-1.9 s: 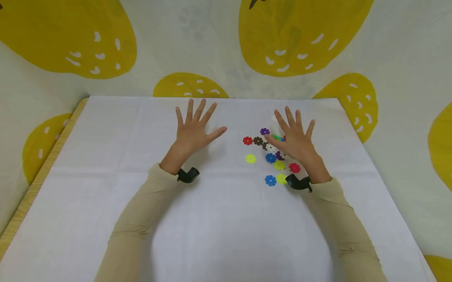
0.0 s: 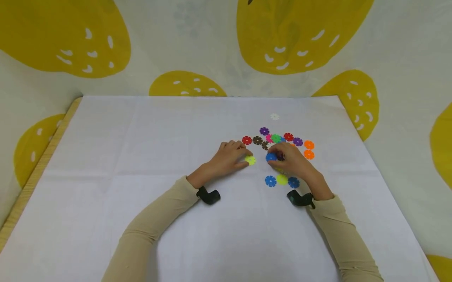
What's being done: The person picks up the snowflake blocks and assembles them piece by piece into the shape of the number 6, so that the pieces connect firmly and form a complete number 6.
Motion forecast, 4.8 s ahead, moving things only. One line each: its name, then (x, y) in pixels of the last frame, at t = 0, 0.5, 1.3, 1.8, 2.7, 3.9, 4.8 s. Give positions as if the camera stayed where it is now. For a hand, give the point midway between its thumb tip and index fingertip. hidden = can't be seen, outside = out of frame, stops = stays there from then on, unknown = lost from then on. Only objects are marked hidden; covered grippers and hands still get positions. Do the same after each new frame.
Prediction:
blue snowflake block: (271, 157) (266, 158) (261, 156) (259, 156) (256, 156) stops
right hand: (273, 158) (270, 155) (266, 152) (265, 152) (263, 153) (273, 152) (274, 154)

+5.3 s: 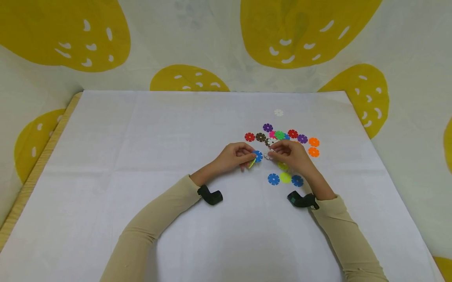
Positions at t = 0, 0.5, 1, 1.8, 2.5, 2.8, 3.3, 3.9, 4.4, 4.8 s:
white snowflake block: (269, 155) (268, 155) (266, 154) (264, 156) (263, 158) (263, 157) (263, 155) (261, 153) stops
white snowflake block: (273, 142) (273, 142) (273, 142) (273, 142) (272, 142) (272, 143) (272, 147) (268, 148) stops
right hand: (275, 152) (274, 154) (272, 156) (270, 155) (277, 142) (277, 143) (278, 143) (276, 143) stops

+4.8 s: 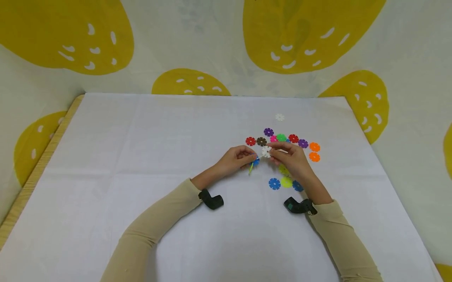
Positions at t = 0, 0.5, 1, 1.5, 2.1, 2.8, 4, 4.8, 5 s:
yellow snowflake block: (251, 169) (246, 179) (251, 181) (251, 180) (252, 180) (251, 178) (250, 183) (257, 182) (257, 183)
blue snowflake block: (255, 161) (246, 171) (249, 171) (249, 171) (249, 170) (248, 168) (248, 173) (252, 174) (252, 175)
white snowflake block: (259, 157) (253, 164) (254, 164) (254, 163) (252, 162) (251, 161) (250, 166) stops
white snowflake block: (266, 152) (259, 159) (259, 158) (258, 157) (257, 155) (255, 153) (256, 158) stops
brown snowflake block: (269, 146) (269, 146) (269, 146) (270, 147) (269, 151) (264, 151) (262, 156) (260, 151) (260, 152)
right hand: (274, 148) (267, 155) (273, 149) (274, 147) (275, 147) (270, 151) (269, 156) (285, 168) (286, 172)

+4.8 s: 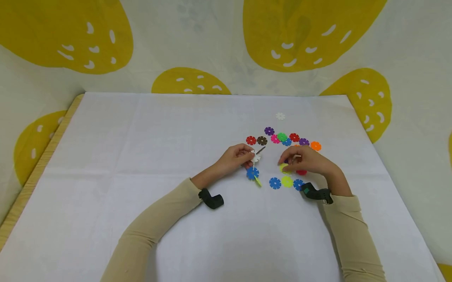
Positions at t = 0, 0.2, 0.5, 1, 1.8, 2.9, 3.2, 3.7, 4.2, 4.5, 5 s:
yellow snowflake block: (257, 182) (257, 183) (257, 183) (256, 183) (256, 185) (255, 185) (255, 185) (255, 185) (254, 186) (256, 188) (257, 194)
blue snowflake block: (252, 173) (252, 175) (252, 175) (252, 175) (251, 176) (251, 177) (251, 177) (251, 176) (250, 177) (252, 179) (250, 186)
white snowflake block: (254, 165) (254, 166) (254, 167) (254, 167) (253, 168) (253, 169) (253, 169) (253, 168) (252, 170) (254, 171) (249, 177)
white snowflake block: (256, 157) (256, 157) (256, 158) (256, 159) (256, 160) (256, 160) (256, 160) (256, 160) (256, 161) (256, 162) (249, 169)
brown snowflake block: (261, 150) (261, 151) (261, 152) (263, 153) (263, 155) (262, 155) (263, 155) (263, 154) (261, 156) (261, 157) (254, 162)
yellow snowflake block: (284, 168) (284, 170) (281, 168) (279, 160) (273, 152) (272, 151) (271, 152) (270, 149) (268, 151) (266, 152) (260, 156)
right hand: (286, 167) (287, 171) (284, 169) (283, 157) (277, 148) (276, 146) (276, 146) (276, 145) (273, 148) (271, 148) (267, 152)

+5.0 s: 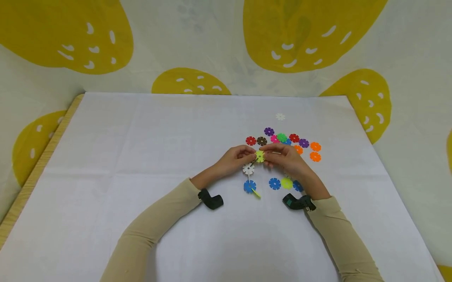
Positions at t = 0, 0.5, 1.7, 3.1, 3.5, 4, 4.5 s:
blue snowflake block: (275, 184) (275, 184) (272, 175) (266, 159) (265, 159) (262, 153) (264, 155)
right hand: (267, 153) (270, 160) (275, 174) (270, 161) (272, 161) (283, 159) (290, 161)

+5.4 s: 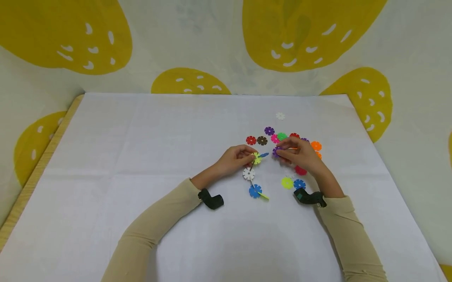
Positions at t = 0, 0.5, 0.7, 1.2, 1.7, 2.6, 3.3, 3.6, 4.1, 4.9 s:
yellow snowflake block: (263, 197) (264, 197) (264, 197) (264, 197) (270, 202) stops
blue snowflake block: (255, 191) (255, 192) (255, 192) (256, 192) (261, 201) stops
white snowflake block: (251, 183) (252, 184) (252, 184) (251, 184) (254, 195) stops
white snowflake block: (249, 174) (248, 174) (248, 174) (249, 176) (247, 189) stops
brown snowflake block: (251, 166) (251, 167) (251, 167) (251, 168) (247, 180) stops
yellow snowflake block: (256, 158) (256, 159) (256, 159) (256, 159) (247, 171) stops
blue snowflake block: (264, 155) (264, 155) (264, 156) (262, 155) (253, 164) stops
purple snowflake block: (277, 152) (274, 150) (270, 153) (267, 151) (258, 159) stops
white snowflake block: (290, 172) (290, 172) (290, 172) (290, 172) (290, 172) (290, 172) (289, 170) (285, 167) (272, 162) (267, 161)
right hand: (282, 149) (279, 149) (277, 149) (274, 148) (268, 156) (290, 166) (293, 171) (289, 167) (278, 164) (273, 163)

